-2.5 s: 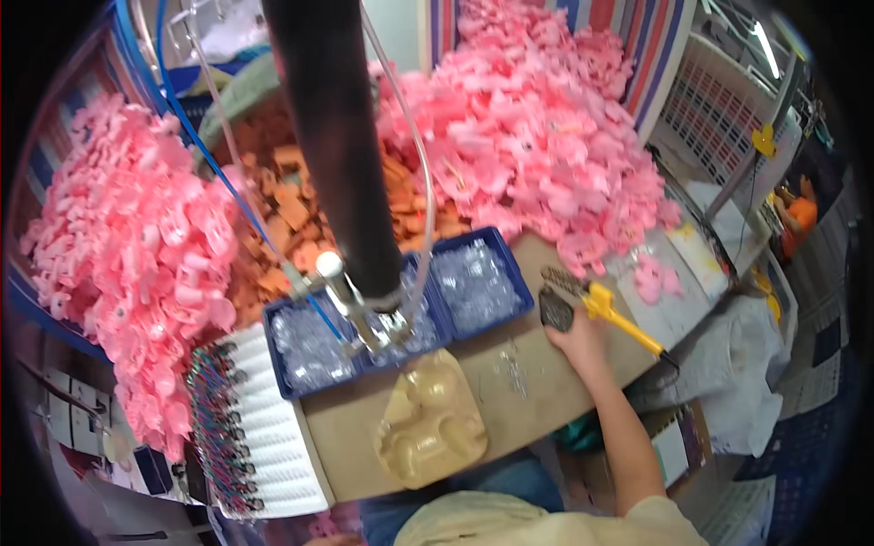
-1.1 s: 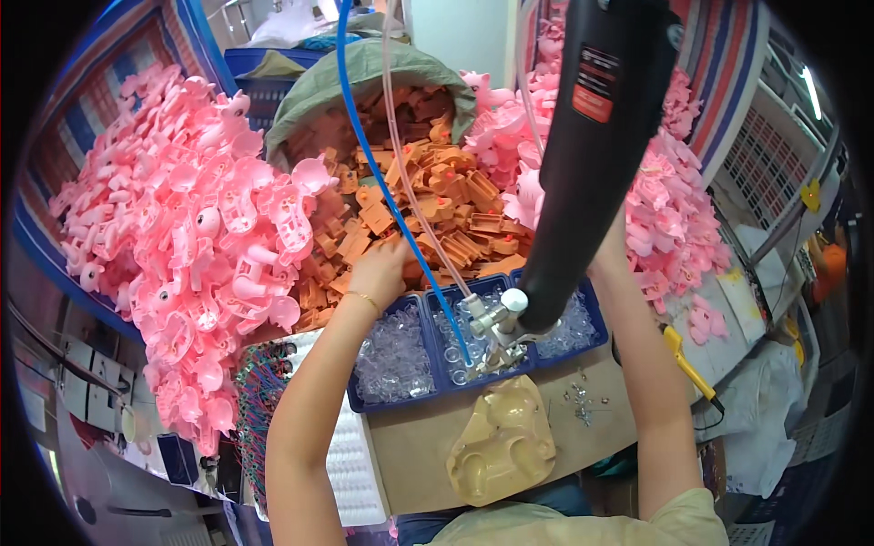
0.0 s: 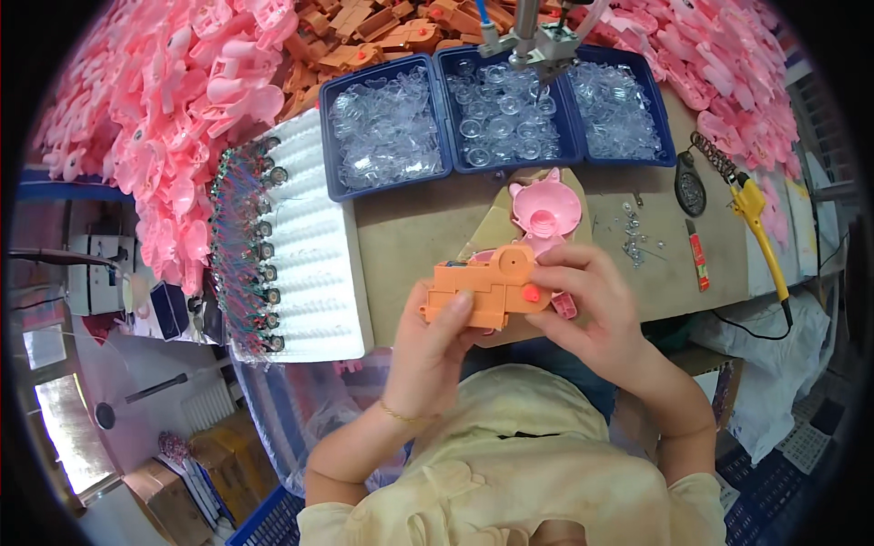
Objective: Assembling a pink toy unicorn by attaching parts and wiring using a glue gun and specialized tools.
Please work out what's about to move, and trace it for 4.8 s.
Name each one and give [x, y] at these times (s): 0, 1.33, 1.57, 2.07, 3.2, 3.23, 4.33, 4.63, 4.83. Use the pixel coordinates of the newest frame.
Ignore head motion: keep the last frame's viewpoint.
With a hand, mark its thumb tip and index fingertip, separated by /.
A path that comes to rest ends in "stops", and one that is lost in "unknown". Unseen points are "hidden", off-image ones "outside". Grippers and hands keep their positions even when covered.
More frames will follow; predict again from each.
orange plastic gearbox: [485, 289] [513, 339] [517, 360] [514, 293] [563, 259] [564, 257] [543, 256] stops
wire harness with small speaker: hidden hidden hidden hidden hidden hidden [278, 321] [303, 307] [283, 295]
left hand: [458, 291]/[463, 276] [489, 368]/[506, 311] [491, 387]/[515, 333] [502, 335]/[513, 281] [295, 200]/[295, 205] [274, 190]/[274, 194] [218, 317]/[213, 311] [263, 311]/[252, 304] [241, 287]/[223, 277]
right hand: [531, 332]/[533, 271] [546, 373]/[547, 279] [544, 400]/[549, 310] [549, 356]/[544, 259] [584, 258]/[589, 212] [585, 256]/[591, 212] [581, 287]/[575, 277] [470, 296]/[461, 283] [375, 233]/[363, 228]

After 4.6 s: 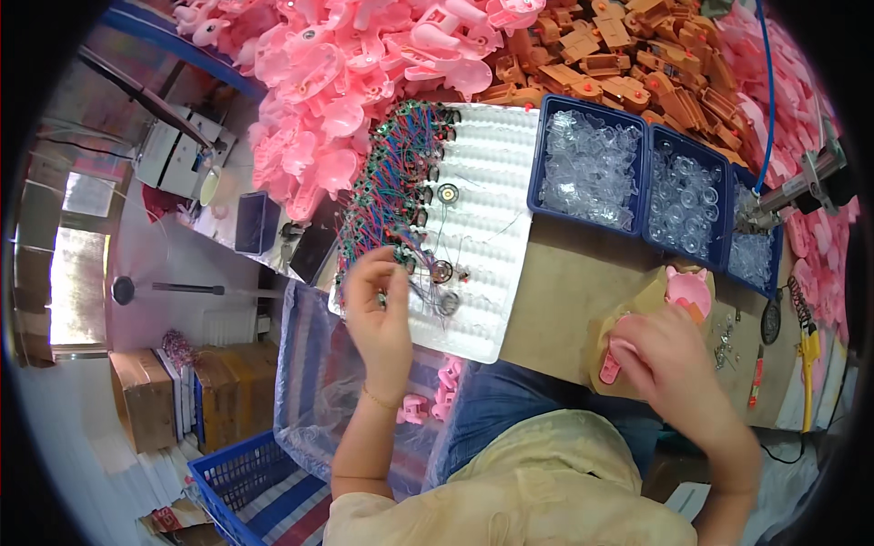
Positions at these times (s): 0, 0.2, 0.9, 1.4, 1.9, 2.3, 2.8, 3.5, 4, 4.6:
wire harness with small speaker: [421, 287] [409, 267] [405, 279] hidden hidden hidden [401, 254] [418, 248] [541, 335] [634, 368]
left hand: [404, 276]/[394, 264] [395, 243]/[382, 223] [469, 192]/[466, 191] [575, 271]/[575, 262] [660, 391]/[670, 370] [543, 355]/[546, 343] [391, 228]/[386, 223] [419, 231]/[413, 223] [551, 287]/[556, 269] [616, 369]/[614, 347]
right hand: [622, 348]/[623, 335] [553, 256]/[545, 246] [568, 247]/[569, 240] [614, 290]/[597, 278] [701, 381]/[700, 373] [746, 353]/[754, 336] [711, 347]/[713, 355] [695, 377]/[696, 380] [649, 423]/[651, 419] [683, 316]/[682, 292]

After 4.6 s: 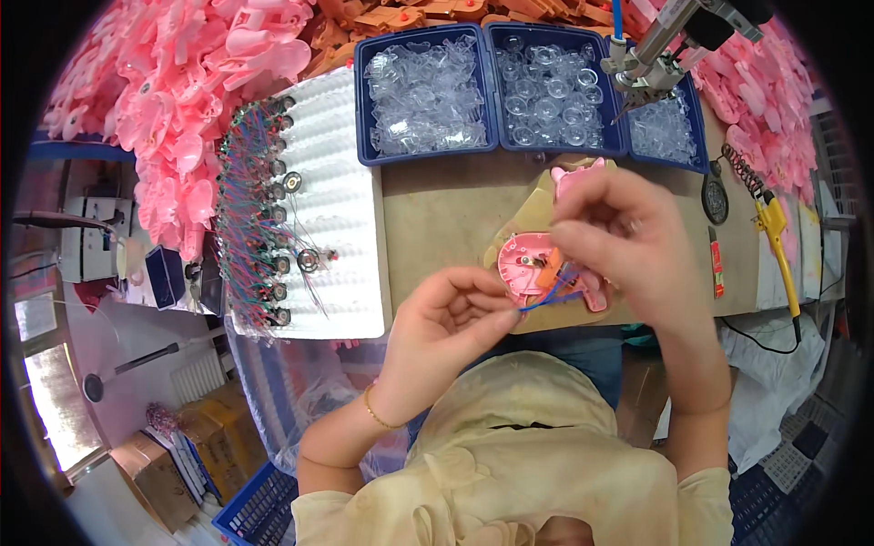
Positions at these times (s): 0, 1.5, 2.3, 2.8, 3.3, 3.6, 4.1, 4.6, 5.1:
yellow soldering gun: [772, 218] [772, 218] [776, 218] [725, 311] [674, 369] [632, 384] [620, 381] [639, 379] [653, 368]
wire harness with small speaker: [544, 295] [455, 230] [482, 262] [480, 277] [487, 263] [489, 262] stops
left hand: [502, 309]/[493, 283] [452, 255]/[453, 236] [520, 302]/[519, 293] [522, 316]/[523, 303] [534, 307]/[533, 302] [536, 305]/[536, 300] [539, 307]/[536, 304] [539, 305]/[535, 303] [534, 302]/[536, 292]
right hand: [562, 223]/[555, 193] [535, 221]/[525, 182] [782, 237]/[792, 214] [748, 359]/[764, 306] [665, 440]/[721, 382] [626, 437]/[648, 390] [621, 423]/[621, 377] [626, 424]/[661, 393] [632, 420]/[673, 393]

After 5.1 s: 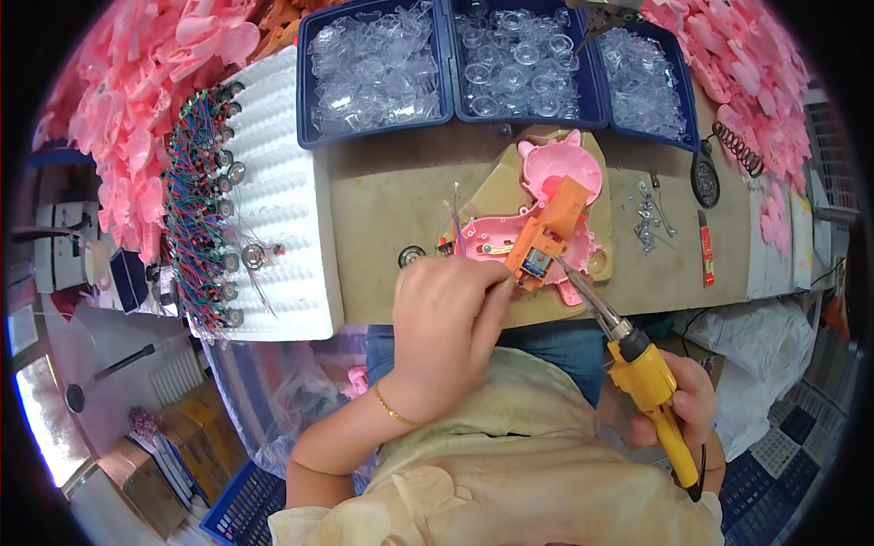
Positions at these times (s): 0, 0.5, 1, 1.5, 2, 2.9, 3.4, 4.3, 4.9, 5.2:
yellow soldering gun: [642, 375] [637, 367] [636, 369] [617, 387] [672, 360] [706, 328] [661, 369] [628, 374] [631, 372] [674, 349]
left hand: [502, 295]/[504, 285] [512, 297]/[513, 284] [509, 297]/[512, 282] [508, 294]/[515, 280] [433, 278]/[425, 260] [460, 347]/[477, 326] [519, 298]/[525, 288] [515, 300]/[522, 285] [515, 299]/[519, 288] [515, 307]/[527, 286]
right hand: [616, 424]/[663, 400] [630, 441]/[679, 367] [630, 445]/[675, 375] [620, 432]/[616, 376] [661, 428]/[709, 376] [705, 395]/[738, 336] [645, 432]/[706, 378] [617, 430]/[662, 396] [641, 431]/[656, 359] [673, 424]/[712, 357]

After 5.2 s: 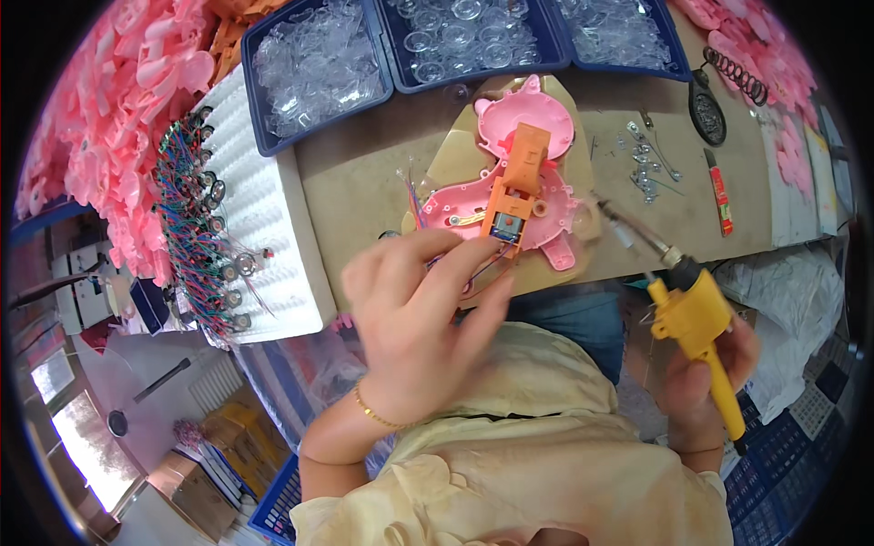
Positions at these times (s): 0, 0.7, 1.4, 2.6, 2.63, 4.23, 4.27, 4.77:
orange plastic gearbox: [515, 188] [527, 153] [473, 188] [475, 177] [476, 178] [456, 199] [451, 202] [487, 194]
yellow soldering gun: [690, 311] [764, 283] [722, 262] [641, 312] [641, 312] [760, 235] [779, 234] [785, 137]
left hand: [492, 280]/[496, 258] [545, 264]/[557, 233] [475, 224]/[473, 211] [496, 229]/[488, 229] [498, 229]/[489, 229] [474, 242]/[463, 241] [470, 246]/[461, 246] [422, 325]/[427, 300]
right hand: [689, 402]/[733, 322] [763, 324]/[779, 289] [733, 329]/[754, 265] [648, 383]/[654, 294] [647, 384]/[655, 294] [760, 288]/[779, 248] [778, 272]/[795, 240] [762, 178]/[757, 168]

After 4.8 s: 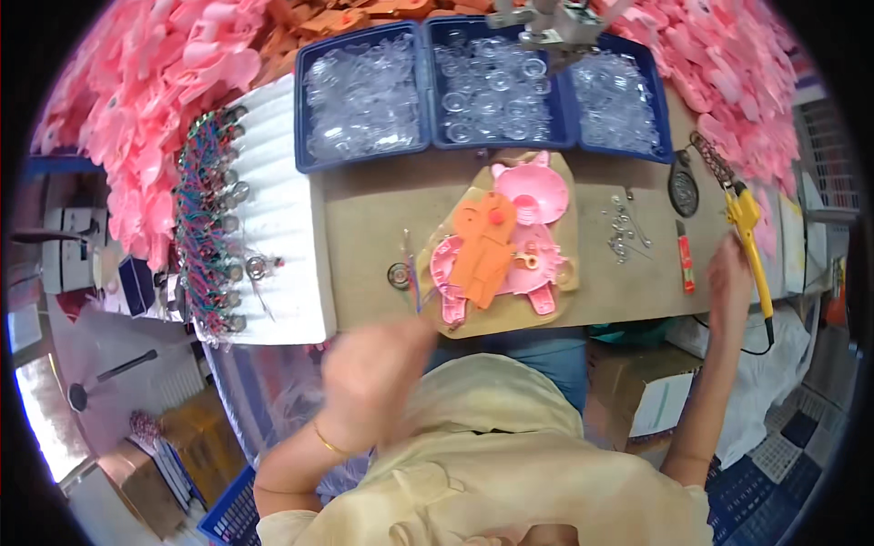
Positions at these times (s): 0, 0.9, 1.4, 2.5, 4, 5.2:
orange plastic gearbox: [482, 247] [526, 200] hidden hidden [503, 286] [483, 335]
wire harness with small speaker: [414, 280] [413, 224] [442, 257] [451, 242] [476, 222] [488, 230]
left hand: [414, 349]/[422, 328] [408, 245]/[406, 211] [435, 297]/[427, 271] [419, 335]/[437, 276] [470, 219]/[453, 221] [471, 243]/[469, 228]
right hand: [722, 243]/[719, 235] [596, 191]/[599, 179] [454, 311]/[420, 267] [468, 288]/[473, 277] [543, 294]/[555, 284] [508, 368]/[516, 326]

